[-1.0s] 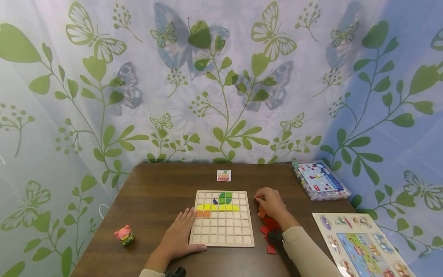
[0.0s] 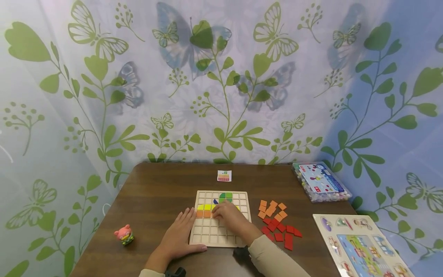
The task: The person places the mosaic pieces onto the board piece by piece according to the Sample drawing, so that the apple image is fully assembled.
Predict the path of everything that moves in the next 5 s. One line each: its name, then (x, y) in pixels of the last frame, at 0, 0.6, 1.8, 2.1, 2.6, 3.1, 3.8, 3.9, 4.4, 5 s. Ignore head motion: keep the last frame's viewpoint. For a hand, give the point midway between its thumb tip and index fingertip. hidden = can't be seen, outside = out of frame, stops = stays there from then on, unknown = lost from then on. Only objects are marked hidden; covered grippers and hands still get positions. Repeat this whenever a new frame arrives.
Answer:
orange square tile: (264, 203) (264, 203) (257, 200) (239, 207) (222, 214) stops
orange square tile: (262, 209) (262, 209) (262, 209) (262, 209) (262, 209) (262, 209) (260, 209) (259, 208) (250, 208) (229, 214)
right hand: (216, 219) (221, 216) (260, 204) (241, 212) (225, 218) (228, 217) (261, 211) (261, 211) (251, 211) (230, 217)

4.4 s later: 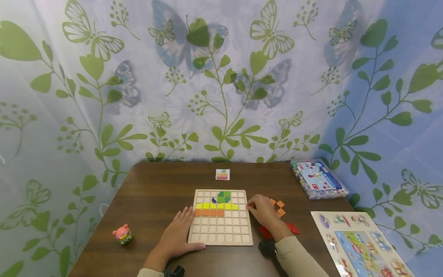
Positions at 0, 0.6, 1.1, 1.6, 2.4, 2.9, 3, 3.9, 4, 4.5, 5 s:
orange square tile: (248, 206) (227, 213) stops
orange square tile: (260, 213) (260, 213) (260, 213) (258, 213) (250, 210) (235, 212) stops
orange square tile: (273, 202) (273, 202) (273, 202) (273, 202) (273, 202) (273, 202) (273, 202) (271, 201) (271, 202) (264, 201) (219, 215)
right hand: (250, 209) (229, 216) (234, 215) (258, 212) (251, 213) (238, 216) (238, 216) (275, 204) (276, 205) (267, 203) (223, 218)

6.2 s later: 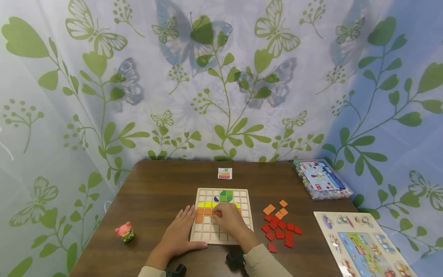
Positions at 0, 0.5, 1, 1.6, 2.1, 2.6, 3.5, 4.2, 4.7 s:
orange square tile: (267, 211) (267, 210) (266, 210) (261, 209) (226, 217) (207, 218) stops
orange square tile: (271, 208) (271, 208) (271, 208) (271, 208) (271, 208) (271, 208) (271, 208) (267, 207) (233, 212)
right hand: (215, 216) (257, 208) (268, 211) (263, 210) (228, 218) (209, 220) (247, 210) (267, 208) (234, 213)

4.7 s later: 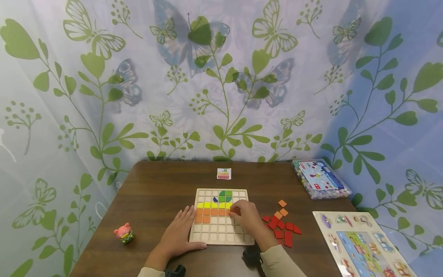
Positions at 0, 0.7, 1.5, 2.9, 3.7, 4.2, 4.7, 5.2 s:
orange square tile: (232, 212) (214, 220) stops
orange square tile: (282, 203) (282, 203) (278, 203) (224, 219) stops
orange square tile: (283, 212) (283, 212) (283, 212) (283, 212) (283, 212) (283, 213) (277, 210) (232, 220)
right hand: (234, 214) (216, 224) (275, 204) (227, 224) (253, 214) (286, 213) (278, 210) (235, 222)

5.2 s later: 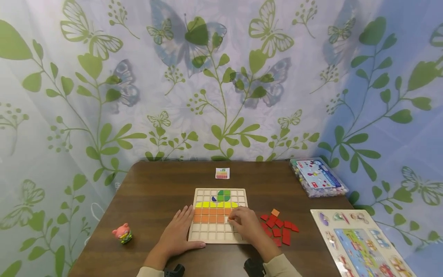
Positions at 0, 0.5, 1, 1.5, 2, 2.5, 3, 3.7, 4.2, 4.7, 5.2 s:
orange square tile: (276, 212) (276, 212) (276, 212) (275, 213) (275, 212) (275, 210) (241, 216) (236, 219) stops
red square tile: (273, 219) (273, 219) (273, 219) (273, 219) (273, 219) (273, 219) hidden hidden (273, 219) (273, 218) (246, 218)
right hand: (234, 221) (230, 223) (251, 214) (277, 213) (277, 213) (277, 211) (244, 218) (249, 220) (275, 219) (275, 220) (248, 219)

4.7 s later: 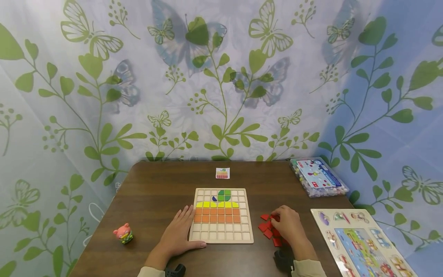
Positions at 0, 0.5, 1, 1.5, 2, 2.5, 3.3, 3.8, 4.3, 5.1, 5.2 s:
red square tile: (273, 218) (246, 217) (199, 227) stops
red square tile: (263, 227) (263, 227) (263, 227) (263, 227) (262, 227) (261, 226) (244, 221) (208, 227) (203, 226) stops
right hand: (276, 220) (249, 218) (200, 229) (198, 231) (231, 217) (260, 225) (246, 224) (211, 230) (206, 230) (260, 215) (266, 217)

